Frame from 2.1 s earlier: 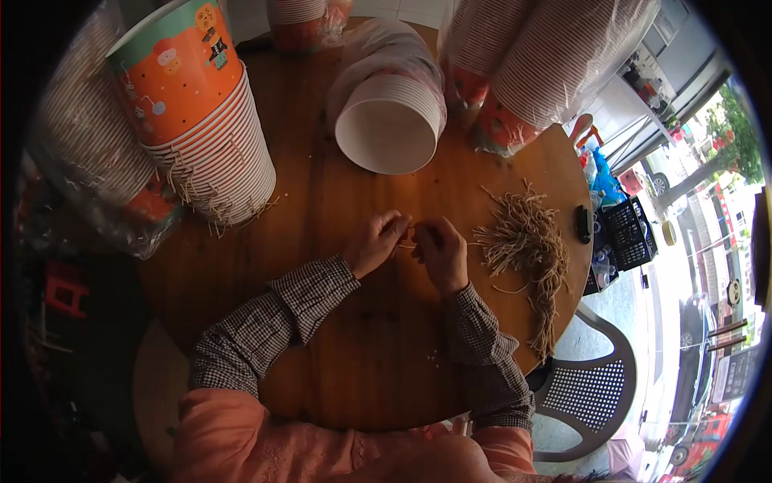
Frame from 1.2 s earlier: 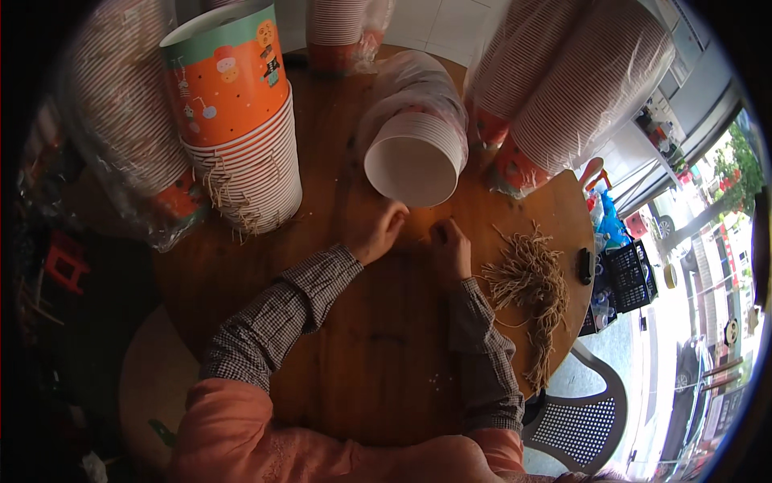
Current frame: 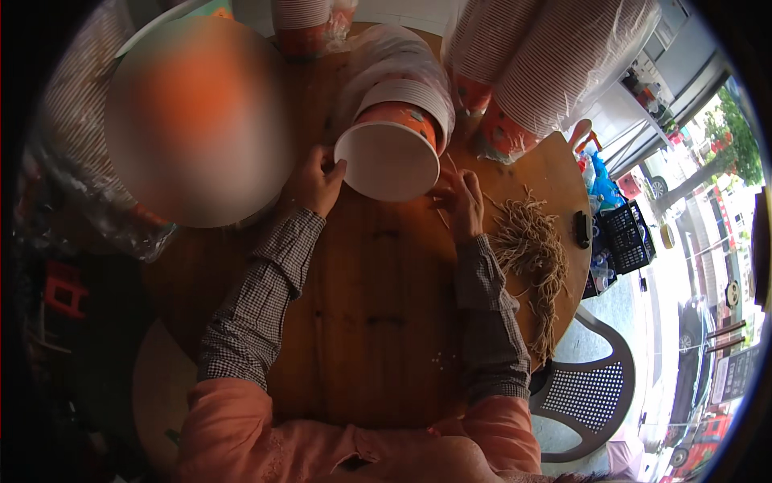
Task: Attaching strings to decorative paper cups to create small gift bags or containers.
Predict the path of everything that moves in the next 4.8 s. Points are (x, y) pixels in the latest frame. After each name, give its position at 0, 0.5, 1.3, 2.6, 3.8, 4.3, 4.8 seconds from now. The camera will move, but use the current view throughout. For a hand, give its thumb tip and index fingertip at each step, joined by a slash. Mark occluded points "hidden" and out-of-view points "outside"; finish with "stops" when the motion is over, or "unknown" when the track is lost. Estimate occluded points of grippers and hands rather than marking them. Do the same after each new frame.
orange trick-or-treat paper cup: (390, 152) (354, 211) (369, 234) (368, 226) (327, 230) (329, 219) (346, 229)
piece of tan twine: (444, 199) (441, 243) (443, 269) (426, 280) (417, 280) (432, 273) (441, 277)
left hand: (346, 160)/(335, 151) (292, 202)/(285, 190) (386, 316)/(364, 271) (368, 283)/(366, 268) (369, 281)/(366, 276) (391, 262)/(395, 251) (395, 276)/(395, 268)
right hand: (460, 171)/(451, 173) (447, 241)/(444, 245) (414, 270)/(414, 269) (386, 282)/(390, 277) (379, 276)/(381, 257) (405, 272)/(404, 266) (404, 282)/(406, 274)

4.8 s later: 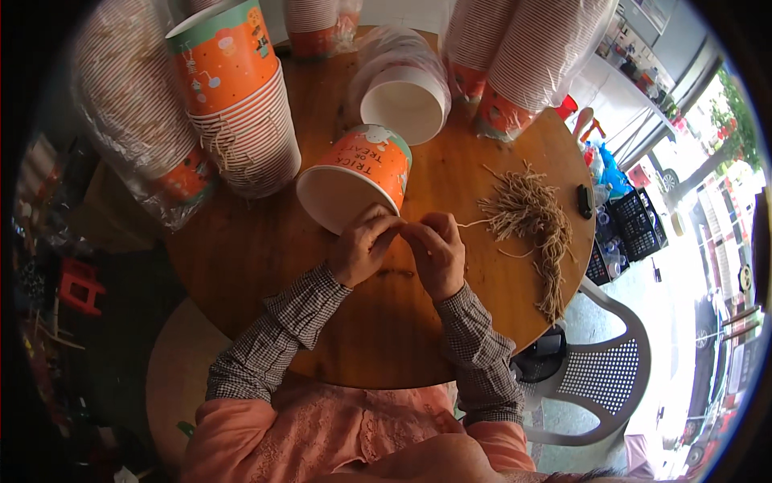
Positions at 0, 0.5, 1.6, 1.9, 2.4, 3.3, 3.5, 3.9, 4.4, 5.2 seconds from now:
orange trick-or-treat paper cup: (357, 179) (351, 171) (355, 175) (362, 176) (347, 174) (359, 177) (356, 176) (345, 173) stops
piece of tan twine: (444, 227) (438, 220) (411, 234) (410, 233) (408, 236) (404, 240) (404, 238) (408, 233) stops
left hand: (402, 229)/(402, 221) (392, 217)/(397, 214) (402, 233)/(408, 235) (394, 223)/(401, 226) (395, 226)/(395, 224) (393, 221)/(398, 228) (392, 219)/(397, 226) (387, 216)/(391, 221) (385, 220)/(381, 220) (379, 219)/(379, 207)

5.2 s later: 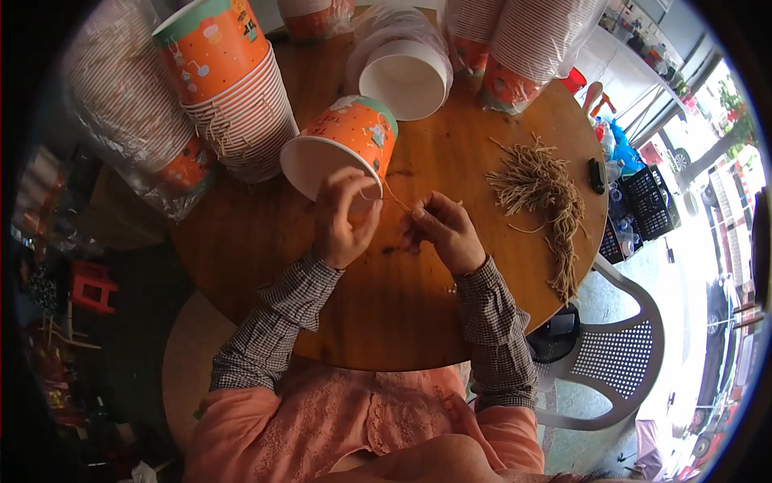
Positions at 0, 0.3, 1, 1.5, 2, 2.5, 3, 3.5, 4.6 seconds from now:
orange trick-or-treat paper cup: (341, 147) (335, 148) (374, 235) (370, 210) (371, 196) (357, 197) (350, 205) stops
piece of tan twine: (405, 206) (410, 204) (477, 51) (402, 59) (384, 59) (460, 138) (393, 238) (381, 253) (376, 245)
left hand: (377, 196)/(377, 183) (393, 204)/(399, 196) (388, 139)/(383, 133) (389, 138)/(387, 135) (378, 143)/(375, 135) (360, 126)/(366, 118) (405, 302)/(420, 294) (374, 345)/(372, 339) (364, 335)/(362, 333)
right hand: (419, 207)/(415, 213) (416, 202)/(415, 205) outside/(563, 20) (417, 4)/(409, 1) outside (534, 141)/(516, 108) (446, 262)/(442, 252) (390, 338)/(385, 322) (380, 339)/(385, 334)

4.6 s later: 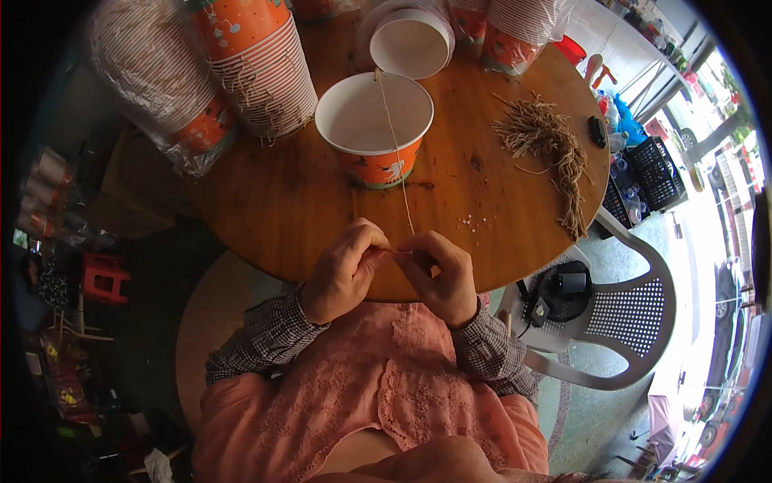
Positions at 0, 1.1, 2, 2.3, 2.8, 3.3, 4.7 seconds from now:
orange trick-or-treat paper cup: (375, 127) (381, 118) (380, 81) (379, 87) (367, 75) (350, 80) (359, 95)
piece of tan twine: (398, 163) (465, 95) (404, 91) (407, 91) (409, 84) (390, 113) (395, 128)
left hand: (387, 251)/(386, 247) (360, 146)/(362, 132) (353, 118)/(357, 108) (347, 117)/(351, 104) (359, 123)/(364, 111) (351, 120)/(356, 107) (377, 121)/(379, 115)
right hand: (403, 257)/(407, 250) (511, 98)/(506, 99) (403, 148)/(405, 141) (403, 146)/(403, 137) (395, 148)/(399, 141) (385, 155)/(386, 145) (396, 138)/(396, 139)

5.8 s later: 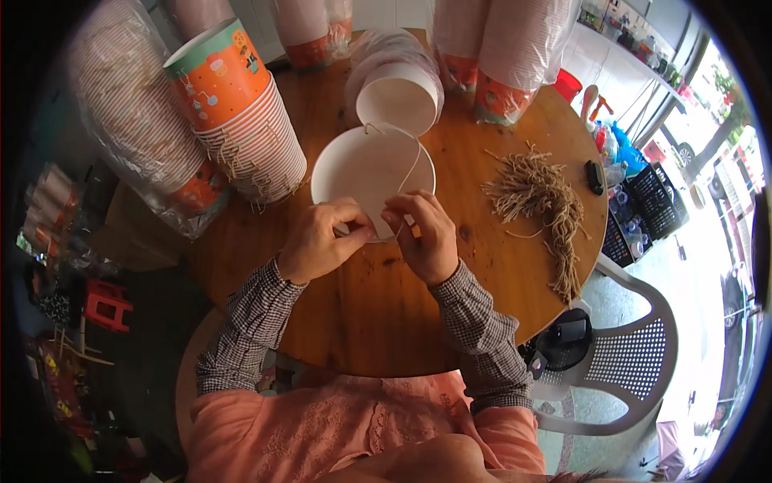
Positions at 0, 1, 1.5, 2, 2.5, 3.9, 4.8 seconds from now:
orange trick-or-treat paper cup: (374, 181) (337, 159) stops
piece of tan twine: (410, 169) (383, 162) (387, 158) (395, 191) (388, 172) (368, 159) (374, 180)
left hand: (371, 228)/(370, 225) (375, 188)/(374, 177) (387, 199)/(379, 188) (379, 198)/(381, 198) (380, 197)/(381, 198) (355, 180)/(361, 166) (345, 181)/(345, 170)
right hand: (389, 220)/(394, 202) (385, 186)/(395, 182) (391, 179)/(402, 179) (424, 206)/(429, 184) (403, 201)/(406, 189) (367, 168)/(363, 160) (369, 196)/(369, 190)

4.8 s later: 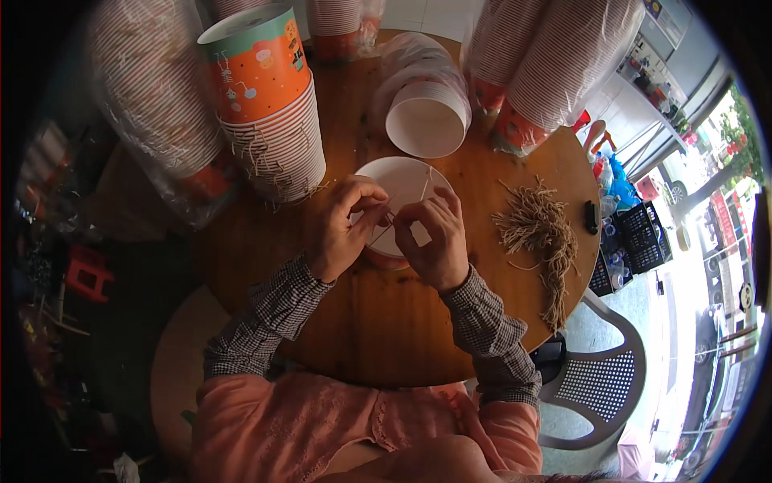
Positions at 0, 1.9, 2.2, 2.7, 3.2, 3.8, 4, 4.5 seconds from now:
orange trick-or-treat paper cup: (402, 210) (402, 210) (402, 210) (402, 210) (402, 210) (421, 233) (423, 223) (438, 224)
piece of tan twine: (411, 209) (421, 214) (418, 223) (417, 226) (429, 221) (450, 211) (471, 233) (458, 258)
left hand: (383, 205)/(385, 195) (402, 226)/(411, 216) (392, 227)/(400, 223) (378, 228)/(380, 224) (420, 230)/(419, 226) (388, 248)/(381, 246) (380, 254)/(376, 252) (391, 263)/(392, 253)
right hand: (404, 223)/(406, 218) (421, 218)/(420, 209) (426, 224)/(425, 218) (432, 228)/(432, 222) (437, 219)/(436, 210) (467, 215)/(470, 202) (498, 230)/(500, 224) (461, 288)/(460, 275)

